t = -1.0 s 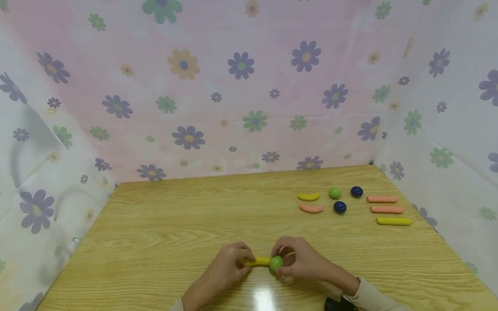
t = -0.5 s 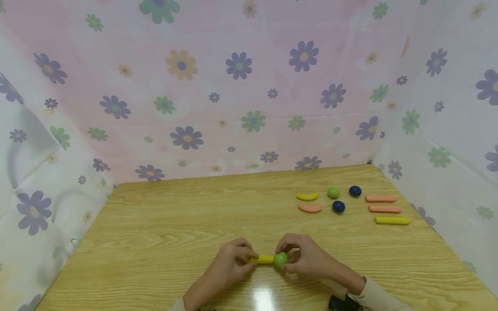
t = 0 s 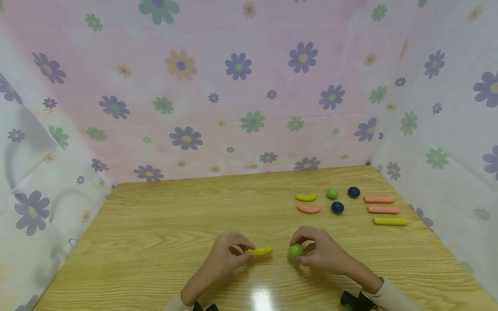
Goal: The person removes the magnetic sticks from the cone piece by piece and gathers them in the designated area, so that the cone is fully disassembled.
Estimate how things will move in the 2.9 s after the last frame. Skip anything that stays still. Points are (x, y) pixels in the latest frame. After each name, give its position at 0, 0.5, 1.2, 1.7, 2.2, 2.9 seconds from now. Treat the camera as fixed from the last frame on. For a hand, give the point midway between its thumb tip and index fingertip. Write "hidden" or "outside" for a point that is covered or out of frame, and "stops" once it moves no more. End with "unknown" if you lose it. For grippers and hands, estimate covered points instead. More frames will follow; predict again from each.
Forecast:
curved yellow magnetic stick: (260, 251) (273, 238) (297, 227) (304, 225) (312, 225) hidden
green magnetic ball: (296, 251) (324, 232) (354, 207) (357, 206) (357, 205) hidden
left hand: (261, 255) (271, 239) (295, 225) (304, 222) (309, 222) unknown
right hand: (297, 253) (327, 234) (356, 207) (359, 205) (360, 204) unknown

